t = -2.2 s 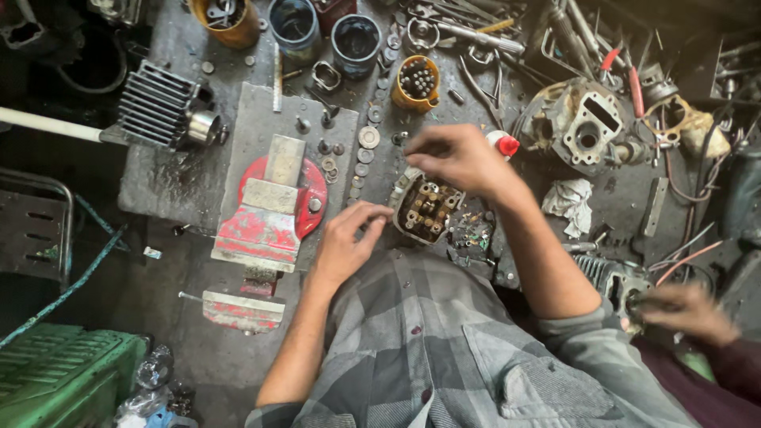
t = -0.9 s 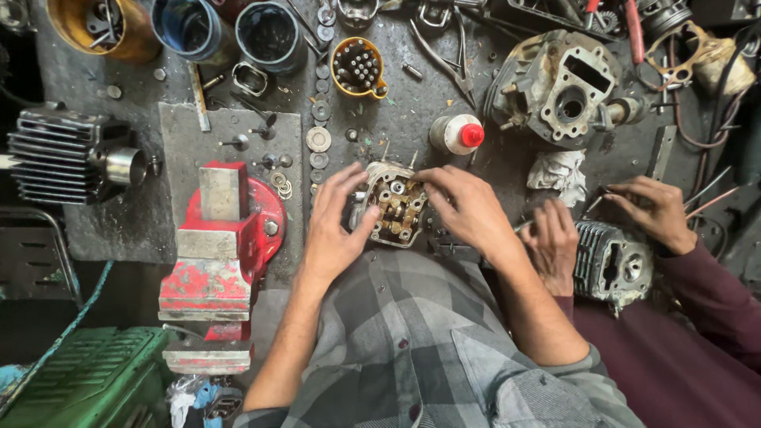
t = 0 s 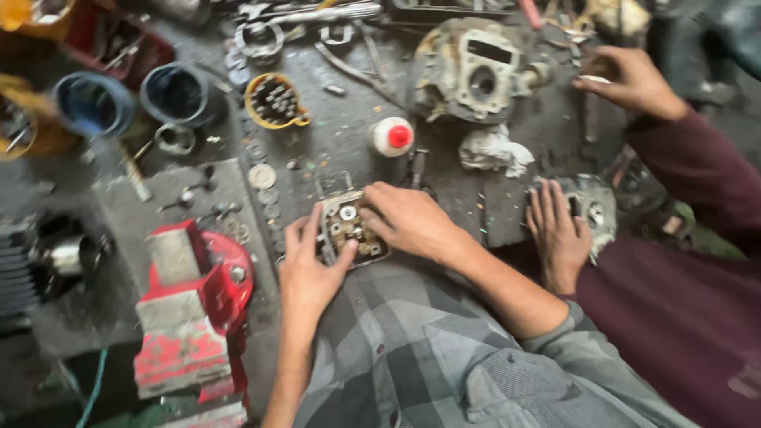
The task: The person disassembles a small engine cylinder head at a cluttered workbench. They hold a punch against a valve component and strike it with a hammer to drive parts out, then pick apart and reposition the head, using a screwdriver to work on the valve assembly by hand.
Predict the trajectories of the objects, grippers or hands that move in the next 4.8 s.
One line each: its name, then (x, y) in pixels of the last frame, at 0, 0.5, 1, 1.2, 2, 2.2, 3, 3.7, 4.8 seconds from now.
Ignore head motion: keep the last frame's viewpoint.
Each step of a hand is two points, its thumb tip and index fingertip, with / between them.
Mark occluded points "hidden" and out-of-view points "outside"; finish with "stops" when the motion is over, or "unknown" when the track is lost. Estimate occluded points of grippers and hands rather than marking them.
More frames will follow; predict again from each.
crumpled white rag: (495, 151) (495, 151) (482, 160) (481, 182) (476, 153) (469, 152) (481, 152) stops
yellow-handled screwdriver: outside outside outside outside outside outside (338, 109) (338, 209) (301, 251)
left hand: (352, 244)/(316, 205) (305, 223)/(299, 207) (323, 224)/(322, 210) (322, 221)/(319, 205) (335, 223)/(334, 205) (335, 226)/(334, 207) (300, 267)/(297, 250) (342, 247)/(326, 209) (309, 263)/(310, 246)
right hand: (364, 217)/(370, 203) (439, 178)/(448, 168) (487, 157)/(500, 142) (498, 164)/(497, 156) (503, 138)/(497, 128) (479, 130)/(470, 124) (330, 15)/outside (329, 243)/(316, 214) outside

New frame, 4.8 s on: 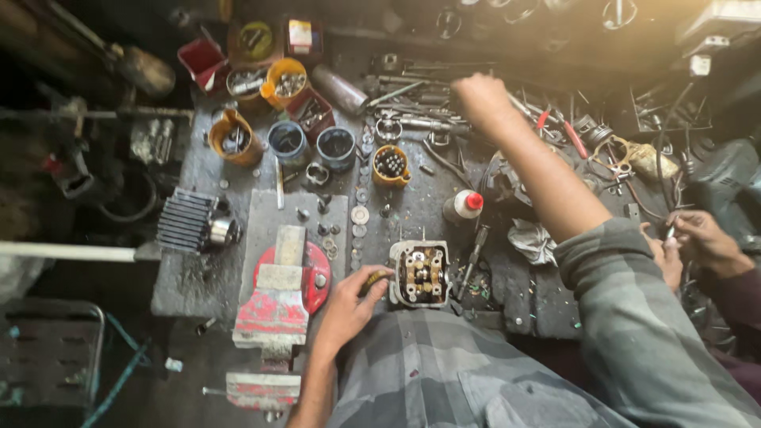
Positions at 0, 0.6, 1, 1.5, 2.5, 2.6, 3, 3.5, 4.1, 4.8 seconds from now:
yellow-handled screwdriver: (375, 279) (386, 281) (359, 256) (349, 236) hidden hidden hidden (389, 243) (398, 230) (394, 221)
thin dark metal rod: hidden hidden hidden (544, 235) (486, 225) (487, 225) (486, 224) (489, 226) (503, 224) (491, 222)
left hand: (385, 281)/(388, 270) (395, 284)/(399, 274) (364, 259)/(371, 255) (339, 228)/(363, 247) (387, 229)/(396, 250) (387, 229)/(396, 250) (389, 228)/(399, 251) (389, 236)/(399, 259) (391, 238)/(402, 265) (381, 237)/(400, 263)
right hand: (457, 101)/(456, 100) (449, 108)/(455, 105) (618, 93)/(624, 80) (532, 232)/(521, 247) (467, 220)/(473, 239) (466, 221)/(472, 240) (467, 221)/(472, 240) (466, 223)/(475, 244) (480, 221)/(486, 244) (471, 217)/(476, 244)

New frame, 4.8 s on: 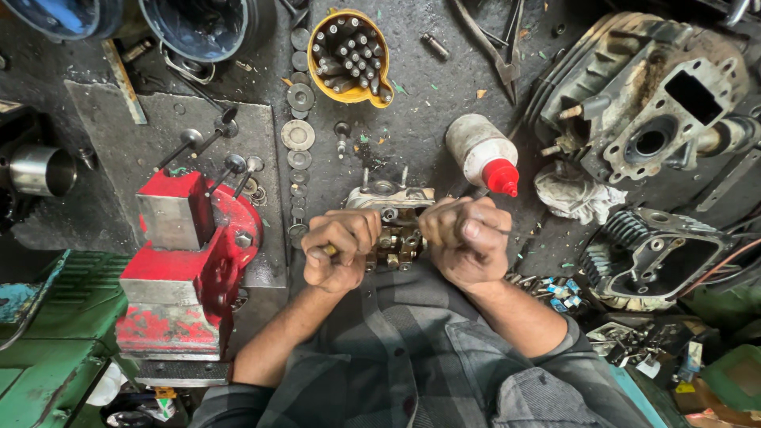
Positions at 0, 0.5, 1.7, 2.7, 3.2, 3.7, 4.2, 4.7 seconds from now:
yellow-handled screwdriver: (329, 250) (331, 250) (337, 232) stops
thin dark metal rod: (505, 234) (512, 234) (487, 212) (515, 241) (519, 237) (515, 234) (511, 246) (513, 247)
left hand: (310, 255)/(347, 257) (311, 254)/(349, 258) (319, 236)/(359, 241) (328, 235)/(362, 239) (323, 235)/(358, 240) stops
right hand: (473, 230)/(469, 250) (479, 230)/(477, 246) (455, 212)/(458, 235) (484, 233)/(485, 248) (487, 231)/(484, 246) (478, 226)/(480, 243) (471, 240)/(477, 251) (477, 241)/(479, 255)

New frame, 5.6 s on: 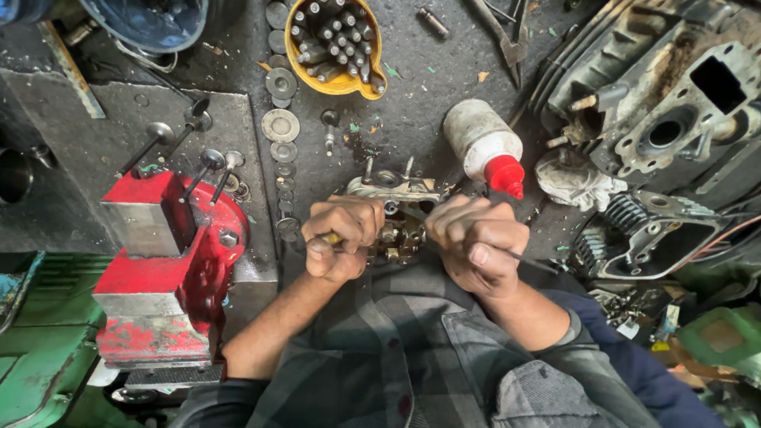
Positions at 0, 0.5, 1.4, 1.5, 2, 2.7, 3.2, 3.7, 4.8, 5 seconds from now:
yellow-handled screwdriver: (332, 239) (331, 238) (342, 238) (341, 240) (339, 240) (343, 244) stops
thin dark metal rod: (514, 254) (514, 252) (490, 276) (498, 263) (514, 250) (493, 220) (516, 249) (508, 233) (507, 259) (507, 264)
right hand: (479, 256)/(481, 260) (479, 247)/(482, 255) (444, 260)/(460, 264) (454, 254)/(468, 258) (479, 244)/(481, 252) (460, 221)/(467, 239) (475, 231)/(479, 246) (463, 223)/(470, 241) (422, 235)/(445, 246) (461, 244)/(467, 256)

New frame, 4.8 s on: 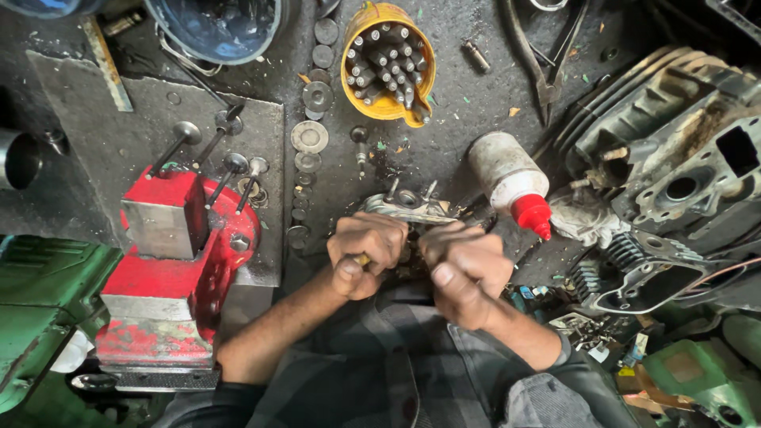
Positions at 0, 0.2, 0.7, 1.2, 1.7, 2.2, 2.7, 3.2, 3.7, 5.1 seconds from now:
yellow-handled screwdriver: (361, 259) (357, 257) (348, 232) (278, 201) (319, 192) (476, 41) stops
thin dark metal rod: (527, 300) (527, 305) (518, 292) (615, 265) (566, 205) (515, 221) (443, 245) (385, 189) (331, 137) (331, 137)
small pale valve stem: (360, 153) (360, 153) (360, 153) (360, 153) (360, 153) (360, 153) (360, 153) (356, 156) (352, 158) (371, 341)
left hand: (346, 266)/(375, 267) (344, 266)/(373, 266) (339, 258)/(370, 255) (297, 294)/(307, 269) (350, 326)/(350, 314) (446, 405)/(454, 410) (354, 355)/(356, 335) (310, 369)/(315, 351) (311, 365)/(318, 348) (362, 329)/(367, 332)
right hand: (449, 269)/(464, 279) (485, 282)/(483, 290) (490, 285)/(486, 288) (596, 266)/(603, 262) (548, 234)/(565, 210) (542, 239)/(568, 220) (447, 286)/(443, 266) (313, 153)/(335, 99) (346, 165)/(361, 149) (380, 359)/(368, 362)

